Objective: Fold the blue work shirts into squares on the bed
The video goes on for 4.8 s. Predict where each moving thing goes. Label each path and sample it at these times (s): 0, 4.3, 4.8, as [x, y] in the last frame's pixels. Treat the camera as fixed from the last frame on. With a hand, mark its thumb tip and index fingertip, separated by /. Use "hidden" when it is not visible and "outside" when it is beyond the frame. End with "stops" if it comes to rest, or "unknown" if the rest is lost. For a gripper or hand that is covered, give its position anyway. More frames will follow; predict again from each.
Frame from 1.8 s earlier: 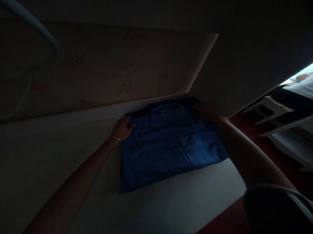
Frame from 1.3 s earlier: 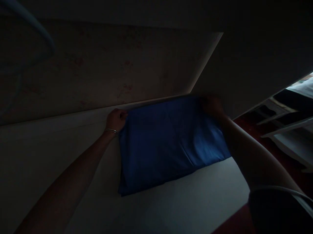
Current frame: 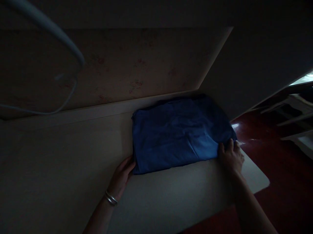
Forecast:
blue work shirt with thin yellow stripes: [179, 136] [46, 220] [63, 202]
right hand: [222, 144]/[231, 140] [97, 152]/[101, 149] [103, 130]/[106, 131]

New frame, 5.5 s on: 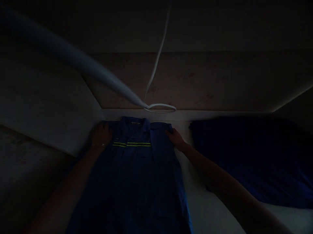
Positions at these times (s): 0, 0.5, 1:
blue work shirt with thin yellow stripes: [134, 175] [138, 168] [134, 161]
left hand: [111, 130]/[108, 123] [126, 121]/[123, 119] [120, 117]/[118, 115]
right hand: [166, 130]/[167, 130] [146, 125]/[152, 122] [144, 119]/[147, 115]

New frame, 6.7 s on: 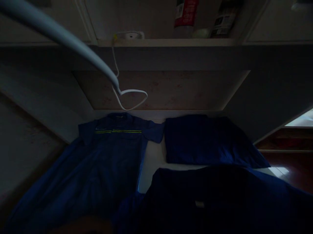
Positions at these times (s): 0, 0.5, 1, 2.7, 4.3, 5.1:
navy work shirt with wide reflective stripe: hidden [86, 183] [106, 152] [110, 174] [110, 145] [109, 131]

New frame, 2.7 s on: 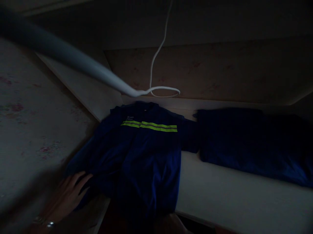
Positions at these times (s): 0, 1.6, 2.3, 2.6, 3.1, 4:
navy work shirt with wide reflective stripe: [139, 159] [142, 133] [142, 118] [135, 122] [142, 126] [142, 126]
left hand: [83, 187]/[92, 177] [124, 105]/[121, 105] [131, 108]/[134, 106] [113, 107]/[117, 105] [120, 108]/[122, 106] [210, 128]/[206, 126]
right hand: [159, 230]/[156, 233] [162, 114]/[164, 113] [165, 123]/[161, 119] [192, 132]/[188, 130] [196, 142]/[191, 141] [257, 123]/[260, 113]

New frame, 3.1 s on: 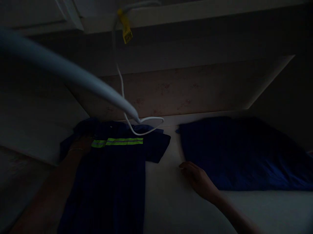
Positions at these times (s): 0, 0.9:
left hand: [91, 141]/[95, 137] [194, 146]/[190, 142]
right hand: [185, 170]/[180, 168] [232, 130]/[231, 121]

